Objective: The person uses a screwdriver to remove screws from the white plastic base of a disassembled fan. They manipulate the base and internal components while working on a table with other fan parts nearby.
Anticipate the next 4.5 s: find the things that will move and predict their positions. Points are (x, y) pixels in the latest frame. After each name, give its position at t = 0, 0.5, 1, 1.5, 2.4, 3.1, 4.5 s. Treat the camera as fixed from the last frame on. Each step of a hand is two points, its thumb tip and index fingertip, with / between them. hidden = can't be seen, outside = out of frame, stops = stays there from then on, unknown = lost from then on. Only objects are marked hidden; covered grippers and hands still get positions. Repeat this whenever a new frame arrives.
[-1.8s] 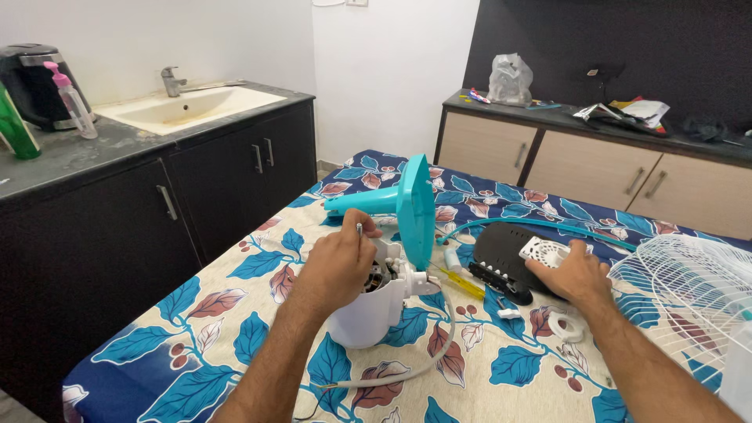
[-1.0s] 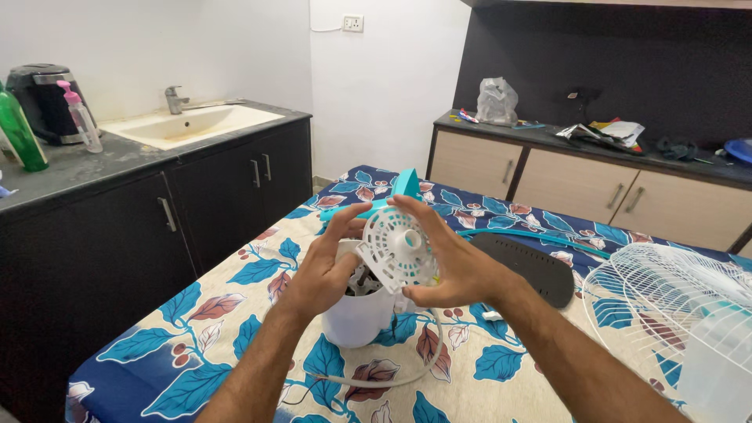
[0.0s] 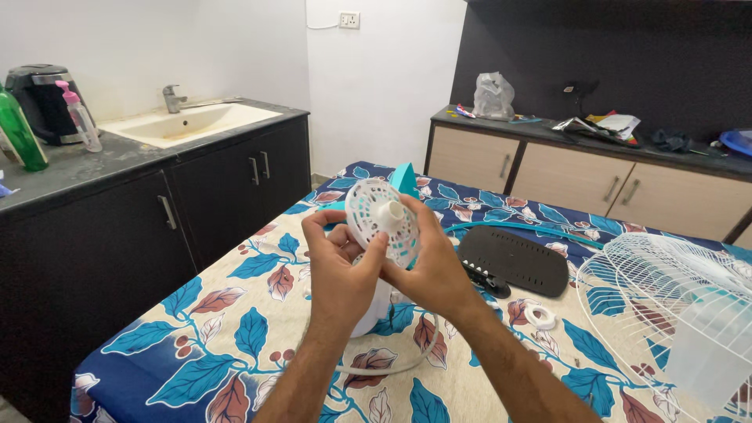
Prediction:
white perforated round motor cover: (383, 223) (365, 256) (371, 267) (360, 263) (360, 258) (365, 257) (366, 249)
white fan motor housing with cord: (371, 308) (352, 305) (349, 309) (347, 299) (346, 296) stops
left hand: (380, 237)/(347, 213) (345, 242)/(336, 229) (372, 241)/(370, 238) (363, 229)/(356, 228) (352, 220)/(354, 224) (355, 228)/(351, 227) (356, 224)/(349, 229)
right hand: (371, 266)/(404, 200) (373, 306)/(366, 237) (365, 307)/(363, 243) (363, 302)/(360, 239) (366, 286)/(362, 246) (364, 284)/(363, 244) (372, 275)/(379, 248)

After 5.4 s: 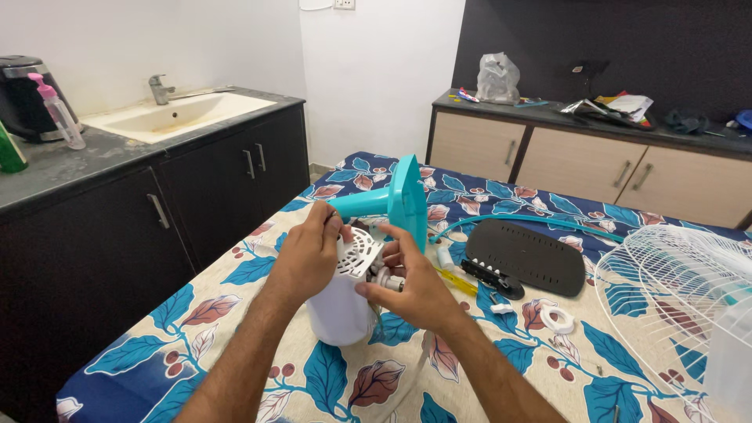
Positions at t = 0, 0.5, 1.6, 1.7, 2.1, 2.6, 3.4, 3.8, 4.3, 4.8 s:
white perforated round motor cover: (356, 253) (357, 261) (352, 265) (348, 266) (347, 263) (352, 262) stops
white fan motor housing with cord: (343, 304) (343, 315) (342, 319) (338, 320) stops
left hand: (336, 217)/(338, 224) (339, 228)/(337, 233) (334, 231)/(337, 236) (330, 228)/(334, 235) (326, 229)/(331, 236) (334, 230)/(337, 236) (333, 233)/(336, 241) (334, 231)/(336, 237) stops
right hand: (360, 293)/(381, 231) (365, 288)/(373, 267) (373, 271)/(376, 275) (371, 272)/(372, 275) (365, 283)/(367, 264) (376, 272)/(376, 268) (368, 295)/(378, 262) (349, 307)/(385, 267) (351, 309)/(386, 264) (349, 310)/(381, 259)

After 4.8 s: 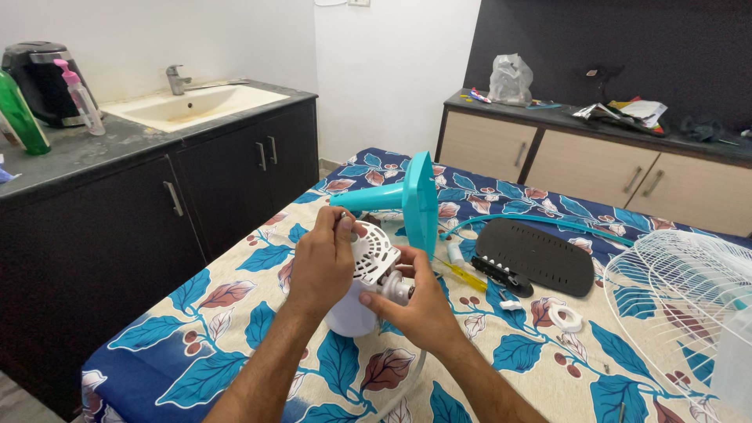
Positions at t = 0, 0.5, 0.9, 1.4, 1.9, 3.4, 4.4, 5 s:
white perforated round motor cover: (369, 251) (369, 254) (368, 255) (368, 256) (368, 257) (365, 251) (353, 247) (350, 247)
white fan motor housing with cord: (351, 309) (352, 310) (349, 306) (351, 306) (350, 307) (347, 304) (343, 298) (341, 298)
right hand: (363, 298)/(394, 251) (365, 299)/(394, 259) (363, 301)/(398, 257) (369, 308)/(397, 253) (366, 307)/(394, 253) (366, 296)/(385, 257) (365, 291)/(379, 259) (390, 270)/(381, 252)

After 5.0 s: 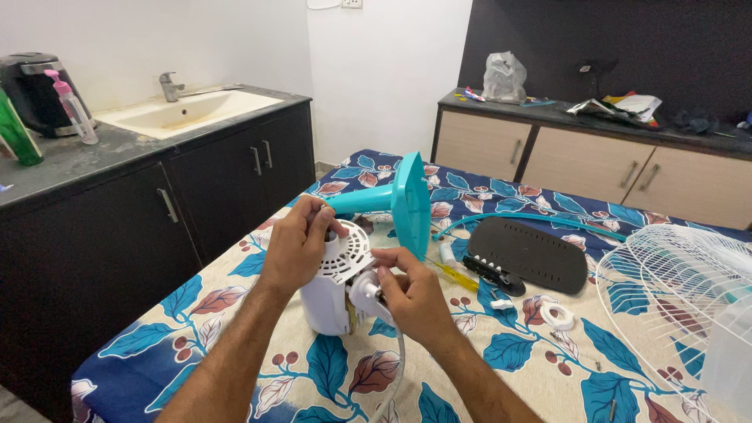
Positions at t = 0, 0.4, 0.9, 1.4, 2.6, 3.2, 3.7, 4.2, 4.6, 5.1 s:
white perforated round motor cover: (342, 249) (342, 250) (349, 253) (353, 252) (340, 274) (367, 267) (396, 268) (396, 273) (384, 279) (389, 281)
white fan motor housing with cord: (333, 301) (333, 300) (336, 304) (338, 301) (337, 315) (371, 320) (399, 323) (400, 327) (393, 333) (399, 330)
left hand: (328, 213)/(332, 219) (328, 211)/(332, 218) (339, 215)/(342, 222) (341, 216)/(343, 220) (356, 230)/(358, 233) (391, 314)/(344, 240) (412, 306)/(367, 242) (426, 318)/(367, 238) (401, 307)/(371, 253) (425, 319)/(358, 254)
right hand: (381, 272)/(372, 254) (374, 274)/(378, 251) (381, 276)/(375, 264) (379, 276)/(380, 251) (347, 242)/(350, 238) (380, 233)/(374, 243) (404, 230)/(398, 246) (403, 239)/(395, 253) (388, 247)/(386, 258) (391, 246)/(390, 261)

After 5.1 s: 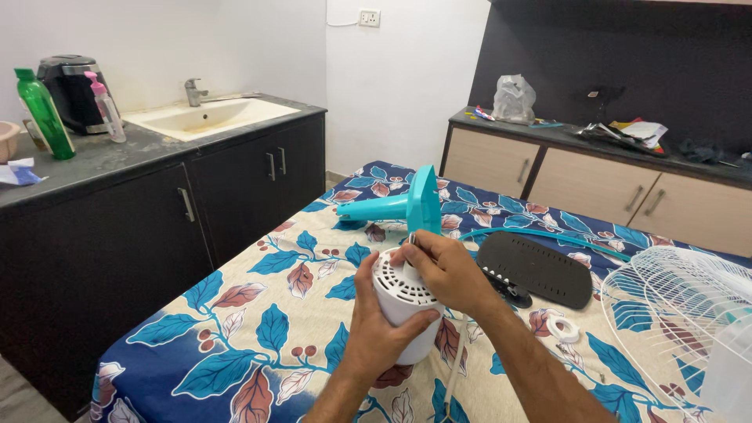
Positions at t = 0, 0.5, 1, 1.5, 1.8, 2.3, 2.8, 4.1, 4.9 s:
white perforated round motor cover: (402, 280) (399, 276) (399, 282) (403, 281) (402, 282) (409, 284) (413, 279) (422, 286) (418, 279)
left hand: (436, 315)/(374, 253) (408, 298)/(372, 250) (421, 305)/(385, 259) (396, 312)/(376, 272) (424, 327)/(380, 244) (428, 327)/(403, 251) (427, 326)/(402, 251) (428, 261)/(435, 258) (419, 254)/(417, 250)
right hand: (406, 247)/(403, 262) (405, 247)/(397, 262) (402, 246)/(400, 262) (401, 248)/(403, 263) (403, 249)/(399, 264) (414, 249)/(404, 262) (425, 236)/(413, 250) (422, 243)/(411, 239) (421, 286)/(425, 242)

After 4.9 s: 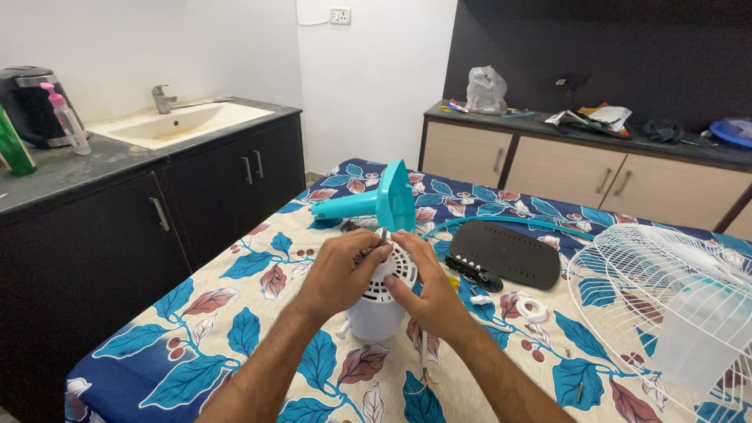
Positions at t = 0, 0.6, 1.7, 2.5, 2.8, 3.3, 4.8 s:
white perforated round motor cover: (387, 276) (393, 305) (396, 306) (398, 305) stops
white fan motor housing with cord: (375, 316) (382, 327) (388, 323) (390, 322) (390, 322) (394, 317) (397, 317)
left hand: (385, 252)/(384, 248) (395, 282)/(394, 276) (398, 289)/(397, 282) (404, 288)/(404, 279) (403, 285)/(405, 281) (399, 283)/(399, 277) (402, 278)/(396, 277)
right hand: (390, 283)/(393, 239) (386, 340)/(408, 268) (383, 350)/(410, 272) (385, 347)/(412, 272) (384, 349)/(412, 273) (383, 350)/(411, 272) (536, 296)/(526, 293)

